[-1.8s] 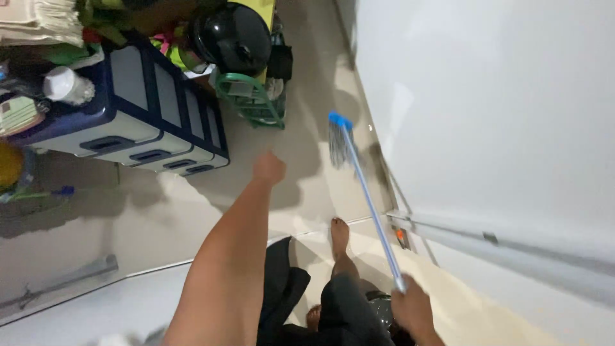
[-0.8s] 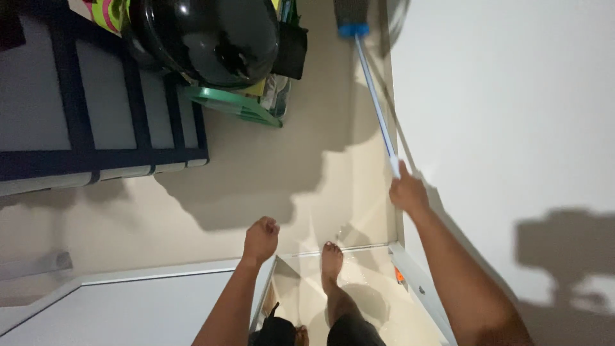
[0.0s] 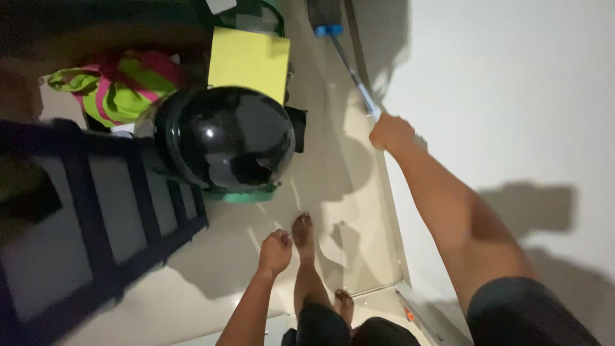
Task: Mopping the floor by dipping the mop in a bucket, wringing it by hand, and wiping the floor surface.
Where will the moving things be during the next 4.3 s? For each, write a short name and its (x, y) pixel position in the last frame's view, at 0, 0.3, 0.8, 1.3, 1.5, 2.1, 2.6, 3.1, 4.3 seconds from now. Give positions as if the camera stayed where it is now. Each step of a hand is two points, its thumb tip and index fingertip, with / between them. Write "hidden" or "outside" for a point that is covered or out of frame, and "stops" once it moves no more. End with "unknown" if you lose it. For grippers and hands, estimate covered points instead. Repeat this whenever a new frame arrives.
string mop with blue clamp and metal handle: (350, 67) (348, 46) (371, 108) (402, 199) (407, 219) (490, 236) (470, 76) (353, 75) (341, 42)
left hand: (288, 240)/(288, 238) (271, 229)/(269, 227) (278, 247)/(276, 247) (289, 254)/(286, 253) (287, 253)/(281, 253) (254, 266)/(247, 265) (256, 263)/(250, 260) (210, 311)/(210, 308) (226, 261)/(227, 255)
right hand: (380, 132)/(385, 126) (367, 108)/(375, 107) (404, 202)/(408, 189) (441, 306)/(445, 285) (445, 319)/(447, 305) outside (498, 194)/(483, 186) (368, 140)/(369, 142) (369, 121)/(368, 120)

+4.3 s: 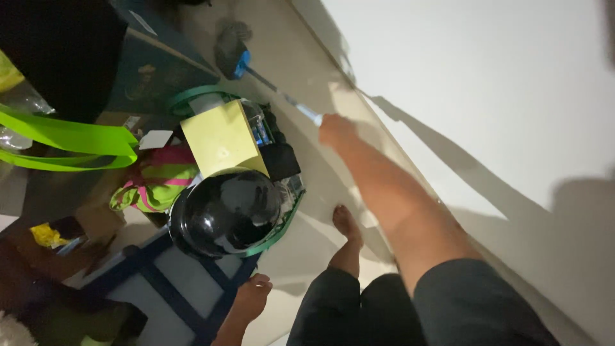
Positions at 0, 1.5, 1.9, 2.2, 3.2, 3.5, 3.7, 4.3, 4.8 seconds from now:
string mop with blue clamp and metal handle: (267, 84) (332, 129) (371, 179) (377, 223) (410, 245) (415, 247) (420, 251) (452, 290) (467, 309)
left hand: (271, 287)/(271, 281) (285, 297)/(286, 295) (291, 295)/(293, 293) (291, 297)/(294, 293) (287, 345)/(286, 337) outside/(315, 340) outside/(335, 339) outside outside
right hand: (327, 137)/(328, 132) (380, 202)/(386, 200) (425, 242)/(430, 241) (440, 307)/(440, 288) (458, 327)/(462, 305) (467, 318)/(471, 305) (468, 304)/(473, 292) outside/(525, 336) outside

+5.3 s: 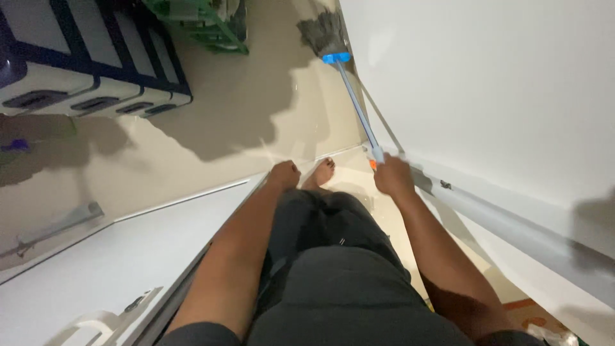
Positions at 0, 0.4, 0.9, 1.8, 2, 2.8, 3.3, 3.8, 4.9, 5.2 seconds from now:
string mop with blue clamp and metal handle: (351, 94) (356, 123) (361, 143) (355, 182) (361, 182) (361, 163) (361, 124) (347, 116) (356, 173) (356, 183)
left hand: (299, 171)/(294, 171) (298, 175)/(292, 174) (310, 232)/(307, 222) (294, 253)/(292, 243) (297, 253)/(295, 242) (303, 224)/(299, 213) (295, 204)/(291, 195) (293, 204)/(290, 197) (319, 216)/(314, 210) (321, 238)/(315, 225)
right hand: (380, 170)/(384, 164) (379, 191)/(387, 183) (380, 190)/(383, 185) (386, 225)/(375, 222) (384, 231)/(382, 228) (388, 196)/(393, 197) (407, 183)/(401, 188) (369, 166)/(370, 167) (371, 229)/(378, 229) (366, 242)/(374, 241)

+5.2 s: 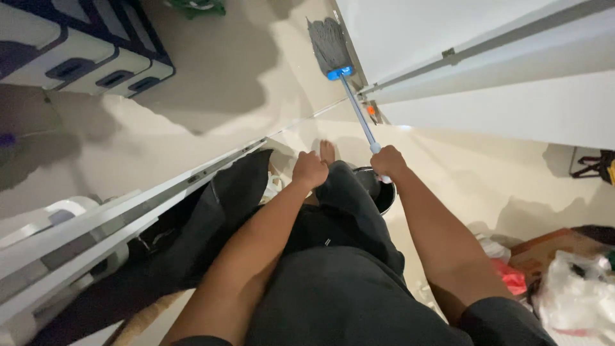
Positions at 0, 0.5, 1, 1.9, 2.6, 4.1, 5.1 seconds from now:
string mop with blue clamp and metal handle: (353, 101) (358, 97) (359, 98) (369, 100) (369, 125) (360, 145) (377, 208)
left hand: (324, 164)/(316, 156) (315, 178)/(308, 172) (310, 173)/(308, 178) (321, 162)/(318, 164) (338, 131)/(336, 127) (363, 150)/(361, 137) (360, 176)/(369, 186)
right hand: (373, 160)/(381, 162) (386, 152)/(393, 154) (389, 155)/(394, 157) (399, 158)/(406, 159) (367, 131)/(371, 129) (366, 103)/(337, 105) (389, 179)/(367, 177)

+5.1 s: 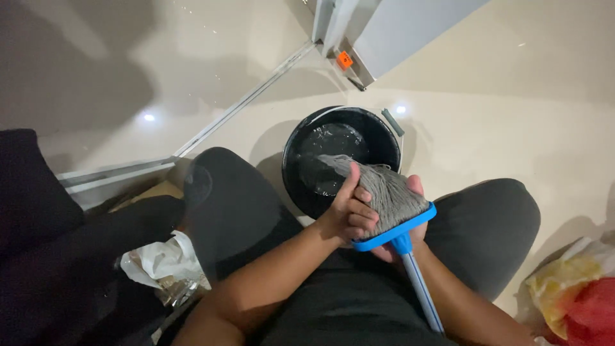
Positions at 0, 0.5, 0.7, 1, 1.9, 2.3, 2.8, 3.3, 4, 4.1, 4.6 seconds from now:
string mop with blue clamp and metal handle: (406, 255) (396, 261) (392, 255) (389, 245) (384, 224) (362, 218) (400, 242) (403, 248) (367, 230) (363, 230) (350, 226)
left hand: (349, 184)/(374, 203) (365, 161)/(371, 197) (383, 157)/(390, 170) (387, 150)/(387, 162) (372, 160)/(369, 157) (370, 150)/(353, 146) (350, 145)/(367, 181) (348, 135)/(373, 129) (364, 157)/(355, 152) (363, 157)/(354, 155) (363, 156)/(355, 159)
right hand: (418, 180)/(360, 186) (397, 188)/(361, 201) (388, 192)/(360, 209) (378, 190)/(362, 208) (355, 192)/(360, 194) (358, 187)/(368, 167) (382, 185)/(367, 189) (395, 180)/(369, 193) (338, 200)/(344, 197) (335, 202)/(343, 196) (341, 202)/(353, 189)

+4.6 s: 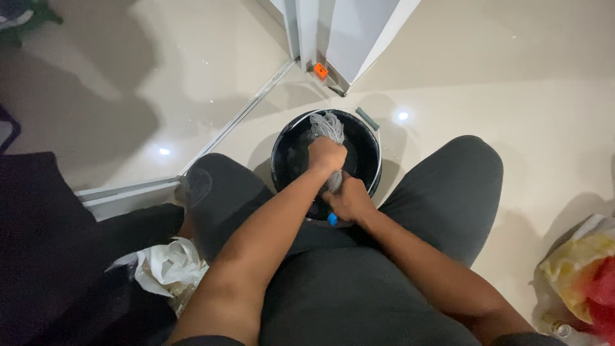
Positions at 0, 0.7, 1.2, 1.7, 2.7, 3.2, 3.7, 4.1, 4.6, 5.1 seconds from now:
string mop with blue clamp and metal handle: (336, 217) (361, 234) (360, 233) (359, 233) (361, 234) (360, 242) (362, 230) (362, 226) (373, 235) (374, 243)
small orange object: (320, 71) (320, 71) (314, 59) (396, 57) hidden hidden hidden hidden (386, 35) (386, 35)
metal nail clipper: (336, 90) (336, 90) (336, 90) (336, 90) (336, 90) (342, 92) (399, 58) stops
left hand: (341, 150)/(336, 155) (335, 157)/(337, 158) (337, 158)/(337, 154) (337, 158)/(337, 160) (340, 157)/(340, 156) (331, 164)/(333, 165) (335, 151)/(337, 152) (340, 128)/(339, 135) (312, 119)/(322, 112) (334, 137)/(331, 143)
right hand: (323, 194)/(336, 182) (341, 95)/(344, 94) (314, 76)/(316, 77) (391, 76)/(391, 73) (353, 94)/(349, 96) (358, 108)/(349, 90) (389, 80)/(395, 79) (344, 152)/(314, 169) (377, 161)/(327, 170) (333, 198)/(335, 191)

